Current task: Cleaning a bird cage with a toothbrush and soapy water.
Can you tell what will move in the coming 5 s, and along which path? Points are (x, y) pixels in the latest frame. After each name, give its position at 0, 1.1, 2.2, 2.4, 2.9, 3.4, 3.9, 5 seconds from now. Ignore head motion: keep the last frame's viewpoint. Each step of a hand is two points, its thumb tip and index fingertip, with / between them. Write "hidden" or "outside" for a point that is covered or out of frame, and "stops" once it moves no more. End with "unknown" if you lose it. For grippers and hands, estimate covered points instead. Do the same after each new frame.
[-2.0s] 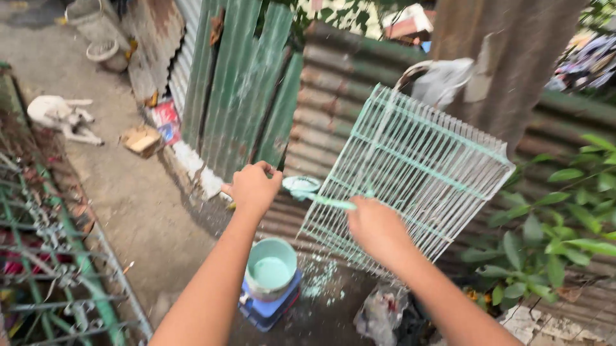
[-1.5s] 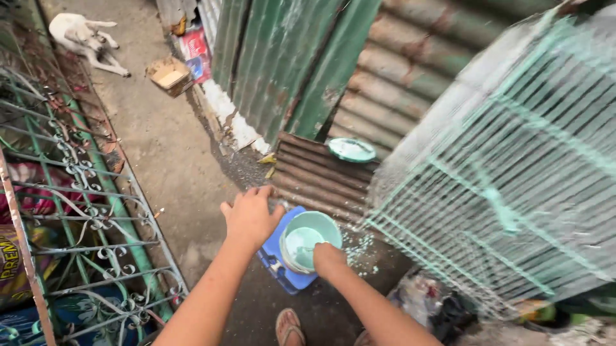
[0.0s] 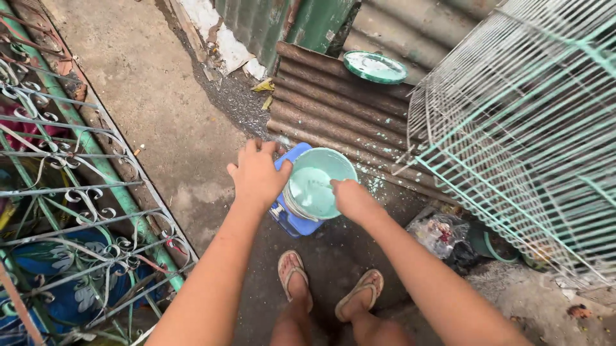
green toothbrush: (325, 185) (375, 224) outside outside outside outside outside outside
white and mint wire bird cage: (525, 154) (525, 154) outside outside (612, 110) outside outside outside
left hand: (287, 164)/(277, 152) (346, 156)/(329, 139) outside outside outside outside outside outside
right hand: (338, 194)/(332, 187) (390, 229)/(378, 226) outside outside outside outside outside outside

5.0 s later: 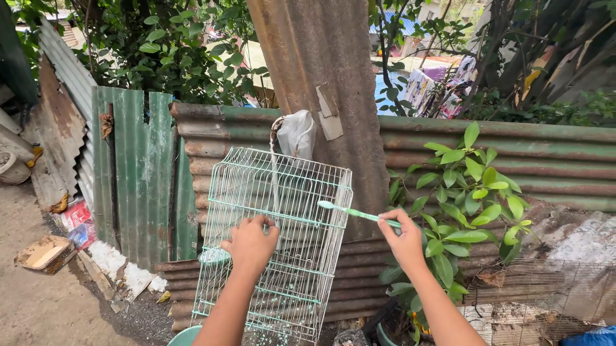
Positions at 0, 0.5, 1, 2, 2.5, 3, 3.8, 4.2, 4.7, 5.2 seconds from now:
green toothbrush: (359, 213) (359, 201) (358, 197) (362, 197) (361, 206) (358, 217) (358, 217) (357, 219) (361, 186) (359, 171)
white and mint wire bird cage: (274, 242) (273, 243) (274, 241) (274, 239) (274, 240) (272, 239) (275, 240) (274, 240) (274, 235) (278, 227)
left hand: (273, 230)/(268, 225) (276, 230)/(272, 226) (272, 231)/(267, 227) (265, 234)/(258, 229) (321, 234)/(317, 236) (367, 228)/(371, 236) (320, 250)/(312, 262) (303, 254)/(289, 246) (310, 237)/(303, 226) (307, 196)/(301, 184)
right hand: (380, 222)/(382, 220) (381, 207)/(383, 206) (378, 201)/(381, 201) (385, 197)/(386, 199) (382, 213)/(381, 202) (386, 227)/(385, 219) (371, 221)/(375, 217) (371, 222)/(375, 218) (376, 190)/(379, 190) (370, 176)/(375, 176)

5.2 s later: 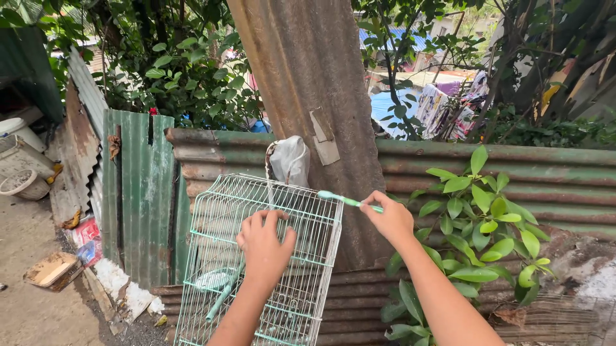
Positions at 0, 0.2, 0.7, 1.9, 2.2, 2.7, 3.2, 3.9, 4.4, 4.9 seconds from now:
green toothbrush: (350, 202) (342, 210) (334, 199) (322, 245) (317, 261) (309, 264) (315, 271) (345, 286) (350, 285) (345, 274)
white and mint wire bird cage: (260, 263) (263, 262) (263, 263) (261, 279) (259, 278) (251, 281) (249, 277) (249, 276) (251, 278) (257, 283)
left hand: (288, 232)/(283, 219) (287, 228)/(281, 215) (272, 232)/(266, 220) (217, 304)/(214, 296) (217, 292)/(219, 290) (213, 299)/(213, 296) (208, 294)/(207, 293) (198, 297)/(200, 294) (203, 297)/(205, 293) (289, 299)/(278, 279)
right hand: (362, 208)/(368, 208) (354, 213)/(359, 210) (346, 204)/(351, 204) (336, 250)/(343, 248) (335, 266)/(340, 265) (327, 272)/(332, 268) (333, 280)/(336, 277) (367, 301)/(369, 297) (368, 299)/(371, 295) (361, 288)/(366, 283)

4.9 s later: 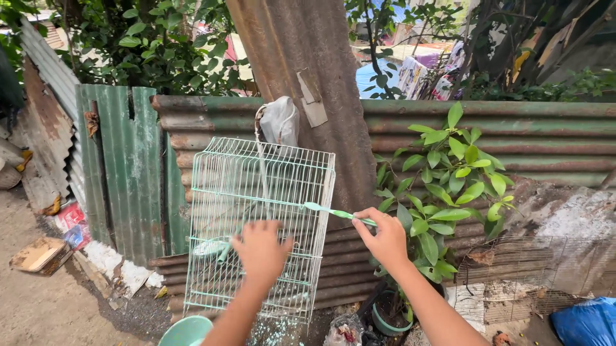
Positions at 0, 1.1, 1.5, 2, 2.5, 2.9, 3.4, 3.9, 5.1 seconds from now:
green toothbrush: (340, 213) (346, 208) (343, 200) (347, 202) (356, 194) (352, 196) (348, 201) (345, 210) (345, 188)
left hand: (291, 240)/(279, 225) (311, 226)/(307, 227) (299, 226)/(296, 226) (308, 225)/(303, 225) (325, 232)/(320, 228) (324, 217)/(322, 211) (285, 218)/(281, 210) (249, 233)/(234, 227) (224, 244)/(224, 244)
right hand: (355, 223)/(358, 219) (359, 217)/(362, 213) (356, 208)/(360, 205) (360, 210)/(364, 206) (369, 203)/(372, 199) (365, 204)/(368, 199) (362, 207)/(365, 205) (360, 214)/(365, 213) (359, 192)/(363, 190)

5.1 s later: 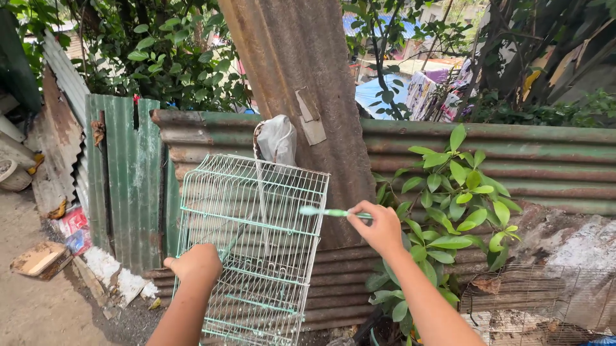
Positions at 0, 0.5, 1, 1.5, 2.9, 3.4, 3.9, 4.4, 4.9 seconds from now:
green toothbrush: (335, 212) (340, 218) (346, 222) (342, 191) (309, 197) (284, 232) (290, 239) (303, 262) (301, 260)
left hand: (209, 265)/(210, 264) (208, 266)/(209, 260) (210, 268)/(211, 263) (208, 272)/(209, 265) (196, 268)/(200, 263) (200, 270)/(202, 265) (199, 271)/(201, 268) (197, 264)/(199, 260) (191, 265)/(198, 261)
right hand: (349, 217)/(354, 215) (355, 227)/(358, 224) (358, 226)/(362, 222) (357, 201)/(358, 200) (324, 205)/(328, 204) (303, 239)/(307, 238) (306, 244)/(309, 242) (320, 270)/(325, 269) (314, 274)/(319, 271)

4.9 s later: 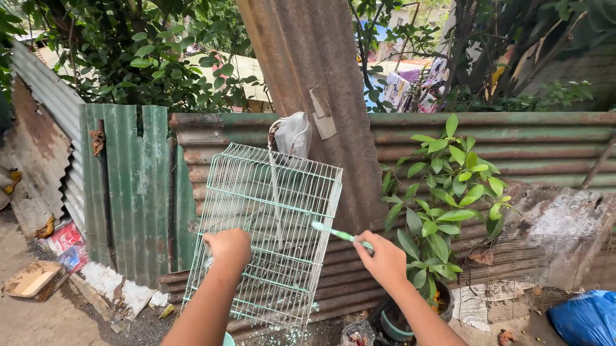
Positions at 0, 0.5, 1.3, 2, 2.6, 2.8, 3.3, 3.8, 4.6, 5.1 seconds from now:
green toothbrush: (342, 235) (339, 254) (337, 255) (344, 228) (341, 258) (298, 298) outside outside outside outside
white and mint wire bird cage: (265, 236) (269, 237) (270, 237) (269, 234) (283, 220) (302, 214) (328, 256) stops
left hand: (237, 251)/(241, 248) (239, 250)/(237, 247) (242, 253)/(241, 250) (241, 254)/(241, 251) (250, 253)/(237, 252) (230, 252)/(217, 248) (151, 338)/(142, 332) outside outside outside
right hand: (356, 245)/(359, 243) (353, 259)/(357, 257) (351, 258)/(356, 257) (358, 241)/(361, 238) (353, 267)/(358, 262) (312, 306)/(315, 296) outside outside outside outside

